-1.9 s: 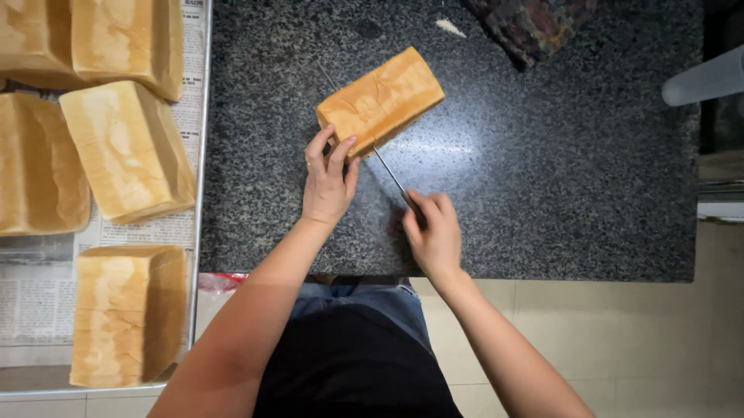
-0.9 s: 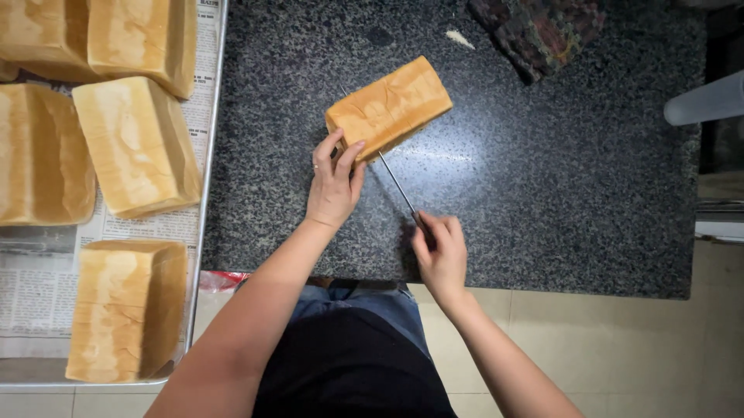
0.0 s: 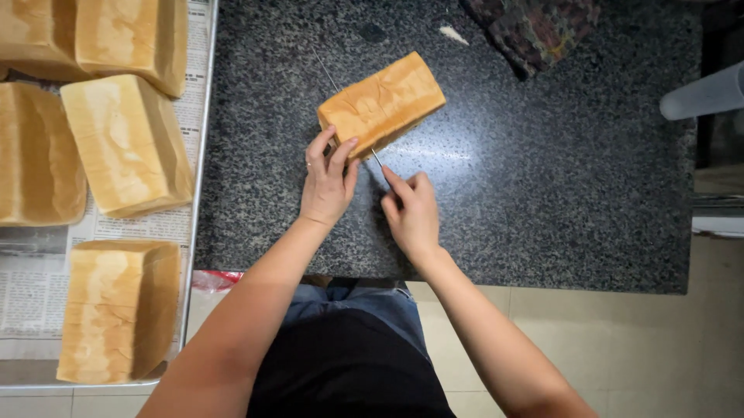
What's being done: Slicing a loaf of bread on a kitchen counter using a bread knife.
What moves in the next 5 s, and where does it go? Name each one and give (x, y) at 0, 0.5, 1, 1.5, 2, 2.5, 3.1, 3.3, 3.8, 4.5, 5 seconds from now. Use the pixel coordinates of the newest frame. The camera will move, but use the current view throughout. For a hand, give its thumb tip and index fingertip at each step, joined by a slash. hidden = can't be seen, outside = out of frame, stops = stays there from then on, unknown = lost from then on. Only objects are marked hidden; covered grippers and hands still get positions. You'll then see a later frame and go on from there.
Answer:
bread knife with dark handle: (374, 154) (391, 177) (389, 175) (387, 172) (385, 169) (390, 178) (382, 165) (392, 179) (377, 154) (375, 154) (391, 183)
right hand: (390, 198)/(385, 170) (411, 230)/(405, 206) unknown

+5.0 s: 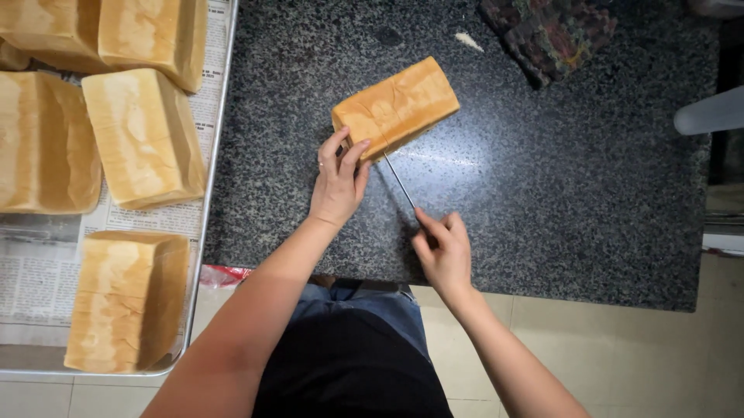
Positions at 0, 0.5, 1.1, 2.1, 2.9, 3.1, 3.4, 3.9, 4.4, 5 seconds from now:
bread knife with dark handle: (401, 185) (395, 170) (385, 153) (396, 172) (398, 180) (397, 178) (384, 155) (393, 169) (398, 176) (387, 159)
right hand: (419, 233)/(414, 209) (412, 216)/(408, 191) (396, 189)/(393, 164) (413, 220)/(409, 194) (417, 228)/(414, 203) (415, 226)/(412, 202) (396, 189)/(392, 164) (410, 214)/(406, 190) (416, 223)/(412, 198) (403, 201)/(399, 175)

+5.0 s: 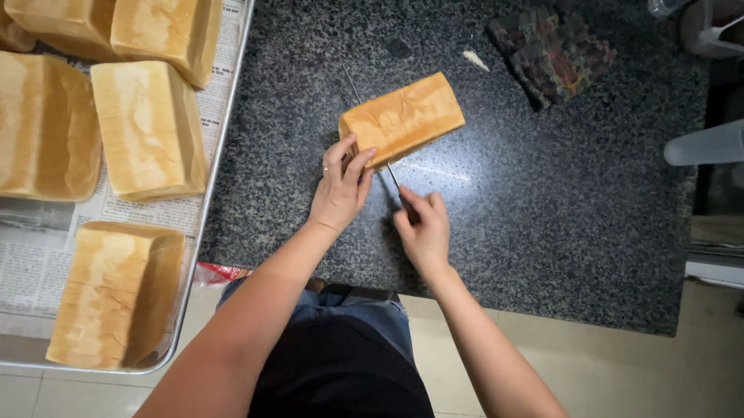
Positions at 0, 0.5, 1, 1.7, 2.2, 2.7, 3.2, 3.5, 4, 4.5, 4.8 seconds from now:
bread knife with dark handle: (391, 171) (390, 167) (403, 199) (404, 198) (389, 166) (394, 182) (395, 185) (394, 182) (398, 188) (388, 164) (400, 189)
right hand: (403, 213)/(401, 187) (399, 206)/(398, 183) (419, 249)/(416, 225) (419, 247)/(417, 224) (396, 199)/(394, 175) (407, 227)/(406, 205) (409, 232)/(408, 209) (405, 225)/(404, 204) (413, 235)/(411, 212) (395, 196)/(394, 173) (413, 236)/(411, 213)

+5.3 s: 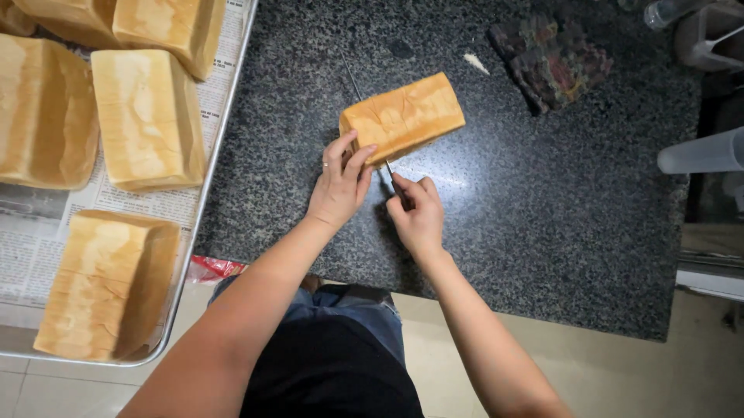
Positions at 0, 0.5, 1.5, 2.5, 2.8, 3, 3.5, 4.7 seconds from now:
bread knife with dark handle: (388, 166) (396, 185) (387, 163) (395, 169) (403, 194) (391, 164) (406, 202) (393, 160)
right hand: (395, 198)/(395, 176) (408, 231)/(407, 209) (392, 190)/(392, 168) (406, 212)/(405, 189) (416, 239)/(416, 216) (398, 201)/(398, 178) (421, 252)/(420, 229) (402, 195)/(401, 173)

